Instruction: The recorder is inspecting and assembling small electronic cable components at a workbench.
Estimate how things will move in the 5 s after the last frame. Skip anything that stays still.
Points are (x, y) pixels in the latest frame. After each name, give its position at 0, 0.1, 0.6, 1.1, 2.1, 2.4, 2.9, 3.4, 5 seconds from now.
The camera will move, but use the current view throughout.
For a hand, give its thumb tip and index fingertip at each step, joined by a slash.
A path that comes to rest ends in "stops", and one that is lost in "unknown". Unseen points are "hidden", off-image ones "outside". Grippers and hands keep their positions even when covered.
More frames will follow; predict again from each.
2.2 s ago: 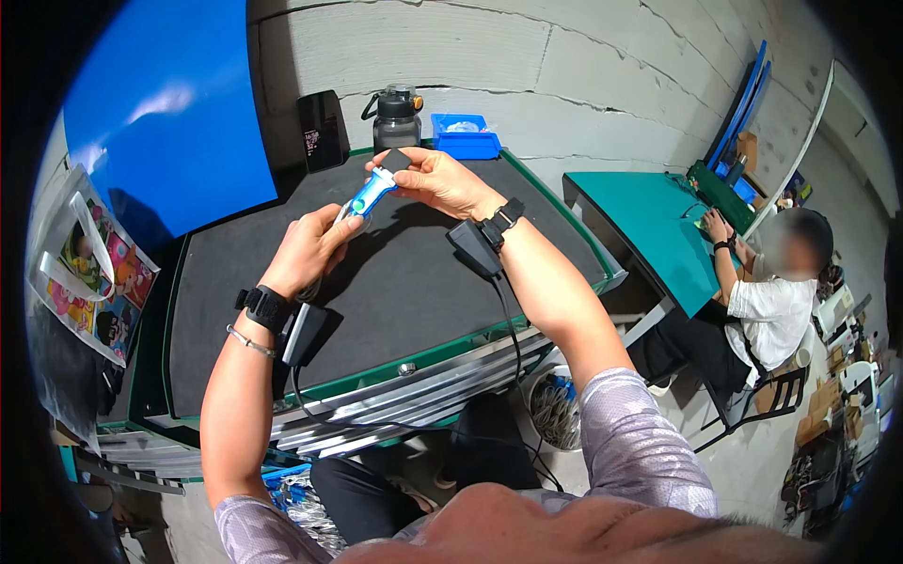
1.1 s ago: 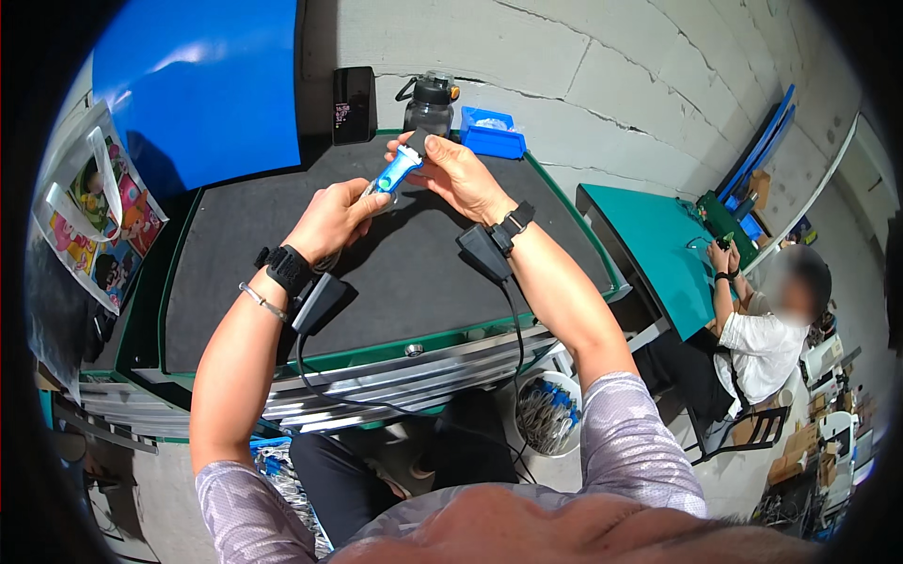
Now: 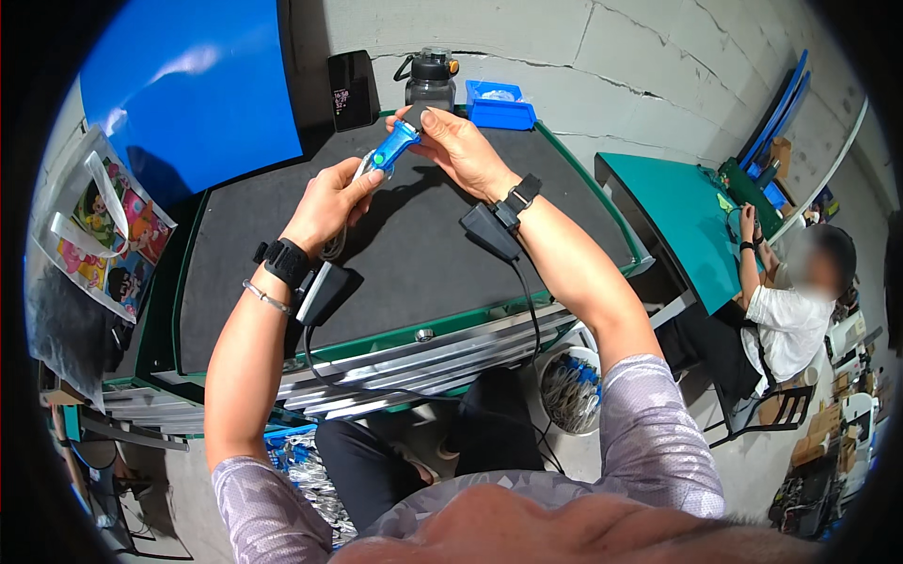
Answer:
coiled silver cable with blue serial adapter: (372, 166) (373, 165) (389, 169) (394, 161) (399, 154) (397, 151) (405, 152) (402, 150) (398, 157)
left hand: (380, 173)/(369, 194) (384, 175)/(373, 193) (395, 203)/(386, 193) (384, 193)/(378, 198) (394, 197)/(391, 198) (403, 202)/(396, 195) (395, 203)/(394, 194) (392, 195)/(392, 189) (399, 202)/(391, 206)
right hand: (427, 112)/(398, 116) (430, 110)/(398, 113) (417, 129)/(400, 119) (418, 121)/(412, 125) (420, 134)/(402, 110) (419, 128)/(391, 125) (412, 132)/(400, 138) (410, 130)/(399, 137) (406, 140)/(390, 135)

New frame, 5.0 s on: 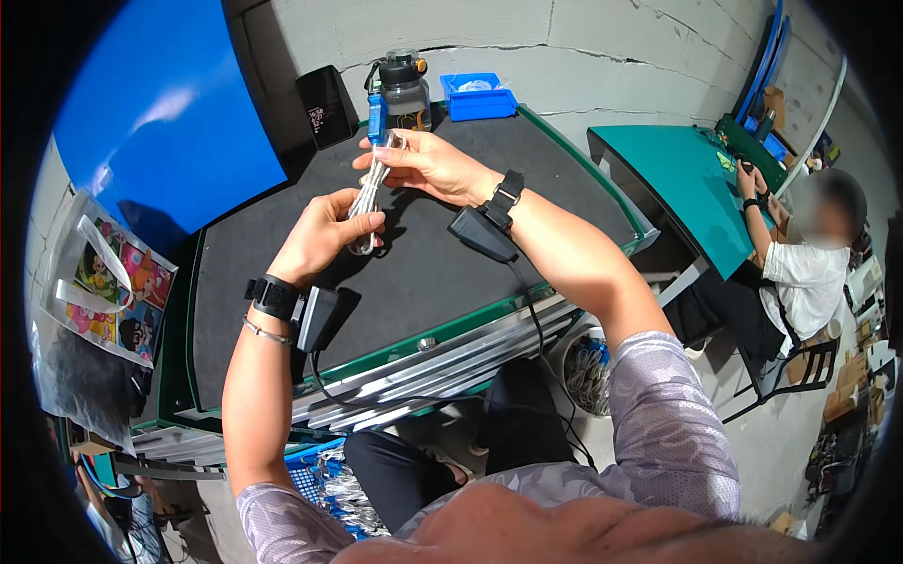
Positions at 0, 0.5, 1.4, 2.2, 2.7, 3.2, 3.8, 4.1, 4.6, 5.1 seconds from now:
coiled silver cable with blue serial adapter: (375, 169) (375, 166) (374, 158) (380, 153) (378, 159) (378, 156) (378, 159) (363, 142) (356, 143) (385, 167)
left hand: (383, 214)/(377, 219) (382, 213)/(381, 203) (365, 193)/(381, 195) (373, 201)/(383, 197) (372, 200)/(381, 198) (374, 210)/(375, 205) (374, 209)/(369, 210) (361, 193)/(359, 192) (357, 186)/(356, 187) (380, 208)/(378, 190)
right hand: (380, 151)/(366, 148) (385, 147)/(373, 139) (393, 132)/(367, 140) (400, 128)/(373, 126) (397, 131)/(371, 135) (394, 137)/(373, 129) (387, 134)/(370, 138) (401, 67)/(420, 93) (365, 142)/(358, 162) (372, 155)/(376, 165)

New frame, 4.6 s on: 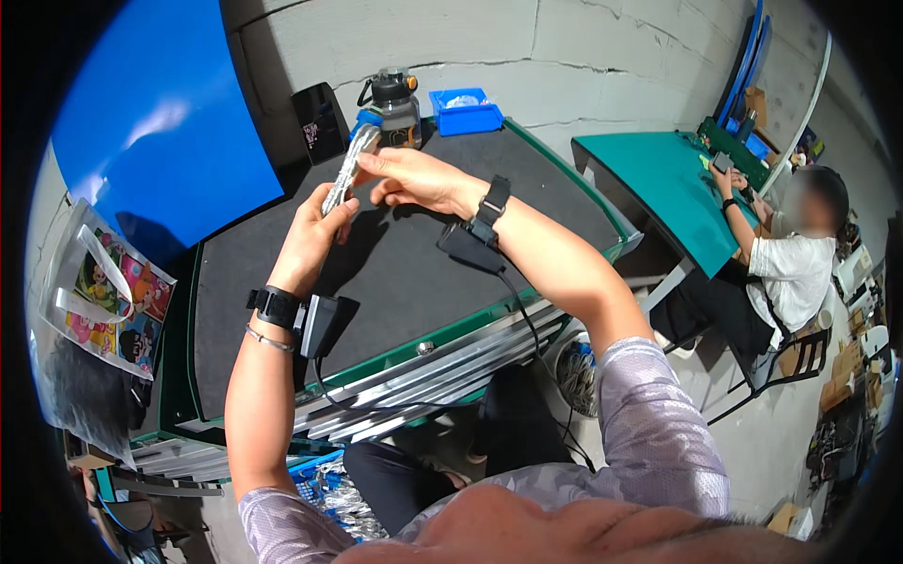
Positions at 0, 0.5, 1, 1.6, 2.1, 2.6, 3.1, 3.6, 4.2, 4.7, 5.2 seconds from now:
coiled silver cable with blue serial adapter: (353, 158) (381, 181) (373, 183) (378, 187) (379, 186) (380, 187) (377, 187) (374, 197) (374, 197) (366, 193) (362, 194)
left hand: (355, 199)/(353, 200) (377, 220)/(374, 203) (384, 240)/(383, 215) (380, 233)/(390, 210) (391, 241)/(388, 216) (384, 242)/(388, 217) (383, 231)/(387, 212) (384, 230)/(389, 220) (373, 219)/(382, 225) (362, 205)/(368, 227) (354, 198)/(363, 223)
right hand: (362, 157)/(354, 177) (369, 170)/(371, 179) (364, 182)/(362, 183) (375, 170)/(364, 179) (369, 178)/(370, 183) (375, 173)/(366, 181) (379, 162)/(361, 177) (369, 179)/(359, 184) (372, 169)/(365, 183) (370, 174)/(367, 174) (399, 135)/(371, 155)

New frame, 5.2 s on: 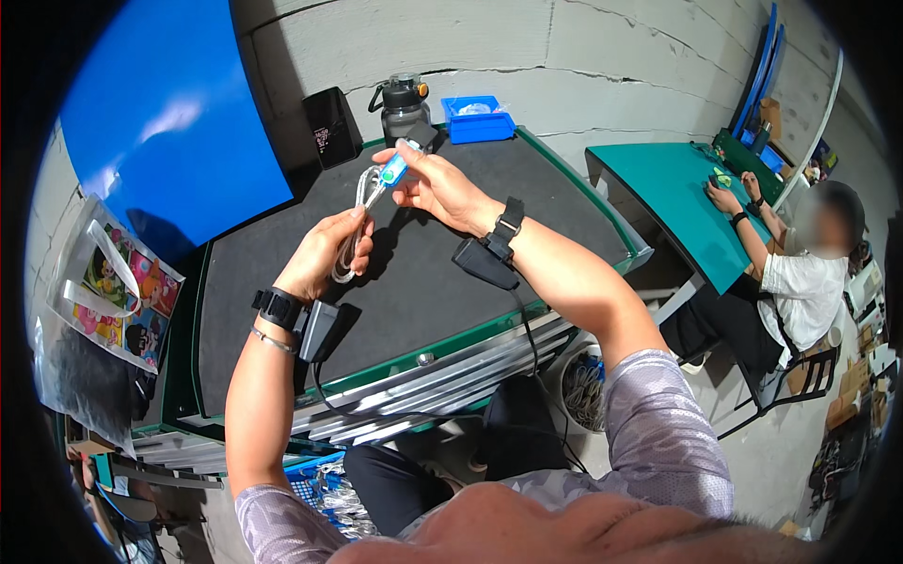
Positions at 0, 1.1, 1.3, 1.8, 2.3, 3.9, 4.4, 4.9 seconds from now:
coiled silver cable with blue serial adapter: (368, 202) (370, 204) (371, 200) (376, 202) (374, 189) (351, 187) (210, 426) (337, 554)
left hand: (360, 206)/(369, 231) (370, 212)/(375, 233) (367, 210)/(376, 232) (379, 223)/(374, 234) (370, 218)/(382, 219) (336, 216)/(342, 219) (231, 450)/(216, 415) (336, 563)/outside
right hand: (406, 143)/(378, 163) (391, 165)/(382, 171) (402, 152)/(386, 173) (386, 170)/(376, 188) (399, 159)/(381, 165) (646, 378)/(639, 380) (603, 407)/(609, 410) (608, 406)/(611, 416)

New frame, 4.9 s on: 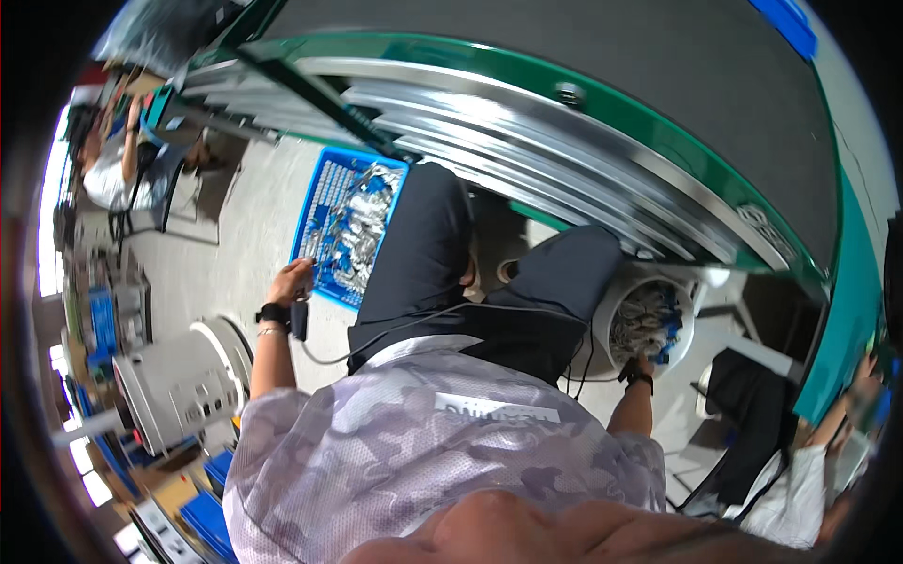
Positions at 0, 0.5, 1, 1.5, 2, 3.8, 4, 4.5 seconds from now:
coiled silver cable with blue serial adapter: (316, 254) (323, 273) hidden hidden hidden hidden hidden hidden
coiled silver cable with blue serial adapter: hidden hidden (698, 367) (880, 332) hidden outside outside outside
left hand: (307, 262)/(312, 268) (326, 280)/(331, 286) (281, 217)/(282, 209) outside unknown
right hand: (638, 348)/(631, 357) (666, 348)/(661, 350) (704, 364)/(693, 365) (874, 364)/(866, 322) unknown

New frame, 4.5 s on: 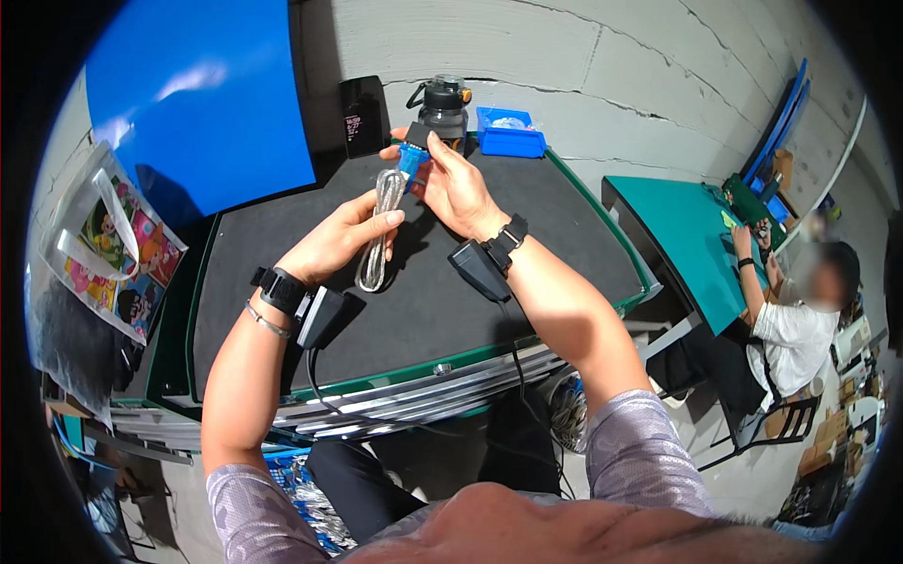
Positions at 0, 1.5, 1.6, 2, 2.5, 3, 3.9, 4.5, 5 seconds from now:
left hand: (401, 213)/(398, 221) (403, 231)/(409, 221) (405, 233)/(413, 223) (396, 215)/(400, 224) (385, 202)/(392, 221) (388, 204)/(392, 224) (386, 206)/(406, 222) (400, 212)/(399, 211) (413, 239)/(410, 222)
right hand: (437, 132)/(395, 134) (397, 174)/(389, 174) (403, 172)/(390, 170) (410, 171)/(395, 151) (413, 167)/(396, 150) (415, 167)/(397, 149) (408, 173)/(397, 166) (418, 157)/(392, 157) (427, 150)/(401, 157)

